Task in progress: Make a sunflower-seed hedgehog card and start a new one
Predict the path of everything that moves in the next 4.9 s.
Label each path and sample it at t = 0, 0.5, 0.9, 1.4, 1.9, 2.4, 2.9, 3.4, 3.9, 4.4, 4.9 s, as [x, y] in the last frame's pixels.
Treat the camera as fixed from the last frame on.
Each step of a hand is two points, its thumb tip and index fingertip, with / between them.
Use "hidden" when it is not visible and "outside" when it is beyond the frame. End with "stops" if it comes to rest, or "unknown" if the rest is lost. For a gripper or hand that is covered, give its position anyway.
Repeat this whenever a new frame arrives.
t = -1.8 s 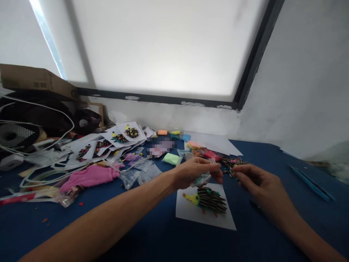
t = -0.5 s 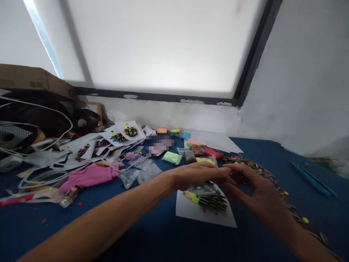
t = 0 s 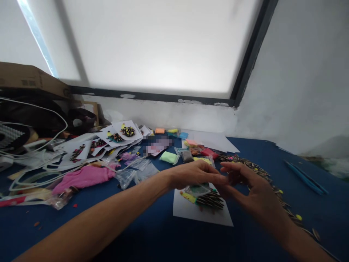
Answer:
clear bag of green clay: [200, 189] [201, 187] [199, 186] [193, 171] [195, 173] [194, 174] [195, 176] stops
left hand: [233, 180]/[227, 194] [228, 169]/[226, 187] [224, 167]/[221, 190] [211, 154]/[213, 169] [213, 156]/[214, 171] [213, 157]/[215, 173] [213, 158]/[216, 174] [213, 159]/[216, 175] stops
right hand: [219, 181]/[219, 168] [219, 178]/[222, 176] [221, 177]/[222, 179] [211, 197]/[210, 201] [209, 198]/[208, 203] [210, 197]/[208, 201] [211, 197]/[212, 204] [210, 199]/[211, 205] [211, 197]/[208, 203] stops

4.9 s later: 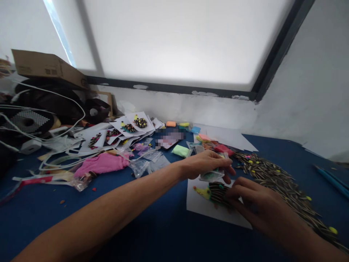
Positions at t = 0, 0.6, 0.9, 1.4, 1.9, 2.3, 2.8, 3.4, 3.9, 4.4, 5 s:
clear bag of green clay: [212, 175] [211, 177] [210, 178] [209, 180] [212, 181] [207, 176] [212, 184] [209, 184] [195, 172] [196, 177] [219, 176]
small green clay ball: hidden hidden [234, 184] [243, 176] [242, 175] [242, 174] [241, 173] [240, 178] [232, 188] [225, 196] [226, 196]
left hand: [235, 160]/[237, 177] [236, 165]/[235, 179] [239, 169]/[233, 185] [241, 178]/[238, 183] [250, 181]/[239, 178] [240, 168]/[236, 174] [248, 171]/[240, 183] [245, 173]/[242, 189] [215, 168]/[218, 172] [213, 173]/[217, 177] [229, 159]/[231, 172]
right hand: [230, 197]/[225, 202] [229, 197]/[225, 201] [238, 186]/[236, 189] [245, 180]/[243, 175] [257, 177]/[250, 181] [252, 166]/[248, 169] [243, 175]/[242, 171] [242, 180]/[241, 180] [234, 194]/[232, 197] [229, 196]/[229, 199] [229, 188]/[232, 200]

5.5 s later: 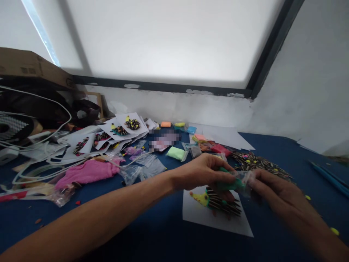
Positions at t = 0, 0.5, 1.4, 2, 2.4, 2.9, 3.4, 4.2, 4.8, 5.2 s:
clear bag of green clay: [233, 182] [227, 177] [229, 175] [229, 176] [230, 176] [229, 176] [229, 177] [233, 189] [229, 174] [223, 186]
left hand: [240, 180]/[244, 180] [233, 177]/[237, 173] [242, 185]/[240, 177] [237, 186]/[240, 174] [249, 181]/[241, 178] [250, 184]/[241, 183] [242, 180]/[246, 172] [244, 181]/[254, 191] [227, 166]/[236, 171] [237, 176]/[246, 181]
right hand: [245, 177]/[248, 193] [244, 180]/[244, 176] [242, 183]/[238, 181] [240, 184]/[237, 182] [246, 183]/[240, 183] [242, 183]/[238, 185] [242, 182]/[239, 180] [246, 183]/[240, 183] [267, 174]/[260, 170] [255, 175]/[251, 178]

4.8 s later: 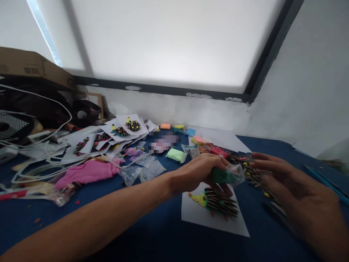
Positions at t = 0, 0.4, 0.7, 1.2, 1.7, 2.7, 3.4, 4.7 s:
clear bag of green clay: [226, 175] [221, 187] [220, 198] [214, 187] [214, 194] [212, 200] [210, 195] [211, 199]
left hand: [225, 168]/[234, 173] [234, 178]/[243, 182] [249, 185]/[252, 202] [248, 179]/[236, 181] [245, 182]/[244, 194] [254, 191]/[248, 197] [251, 179]/[241, 190] [252, 179]/[246, 200]
right hand: [262, 176]/[256, 172] [251, 177]/[247, 180] [247, 183]/[243, 180] [245, 181]/[239, 170] [248, 178]/[243, 177] [238, 186]/[231, 179] [257, 181]/[254, 187] [248, 187]/[245, 187]

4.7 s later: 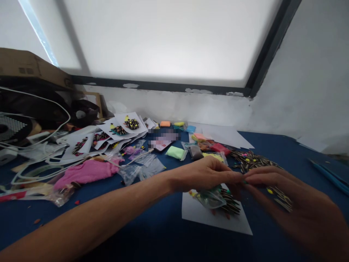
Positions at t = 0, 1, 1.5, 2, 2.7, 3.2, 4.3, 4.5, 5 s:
clear bag of green clay: [211, 197] [194, 179] [194, 181] [194, 182] [194, 183] [194, 183] [198, 187] [200, 192] [200, 193]
small green clay ball: [244, 179] [228, 191] stops
left hand: [255, 177]/[248, 199] [218, 171]/[215, 178] [218, 172]/[217, 178] [218, 173]/[217, 179] [219, 174]/[218, 180] [219, 175]/[219, 180] [221, 178]/[223, 184] [227, 184]/[229, 190] [228, 184]/[229, 191]
right hand: [250, 184]/[247, 184] [232, 198]/[227, 203] [235, 198]/[232, 205] [234, 204]/[235, 215] [234, 196]/[232, 205] [236, 198]/[228, 202] [234, 197]/[231, 202] [235, 198]/[235, 204] [232, 198]/[228, 204]

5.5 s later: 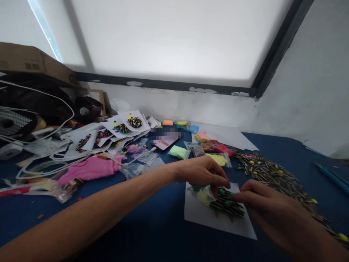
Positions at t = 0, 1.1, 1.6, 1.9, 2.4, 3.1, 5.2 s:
white card with sunflower-seed hedgehog: [218, 206] [217, 208] [221, 207] [222, 205] [226, 202] [231, 184] hidden
clear bag of green clay: [202, 194] [179, 188] [179, 191] [180, 189] [182, 187] [182, 170] hidden
small green clay ball: [227, 203] [227, 206] [228, 206] [229, 204] [231, 201] [240, 186] hidden
left hand: [231, 186]/[233, 193] [195, 177]/[201, 175] [194, 182]/[195, 181] [195, 180]/[196, 181] [198, 178]/[199, 178] [206, 146]/[210, 165] unknown
right hand: [245, 202]/[231, 203] [238, 193]/[238, 197] [239, 188]/[242, 195] [236, 189]/[237, 189] [236, 187]/[240, 193] [245, 184]/[241, 175] unknown

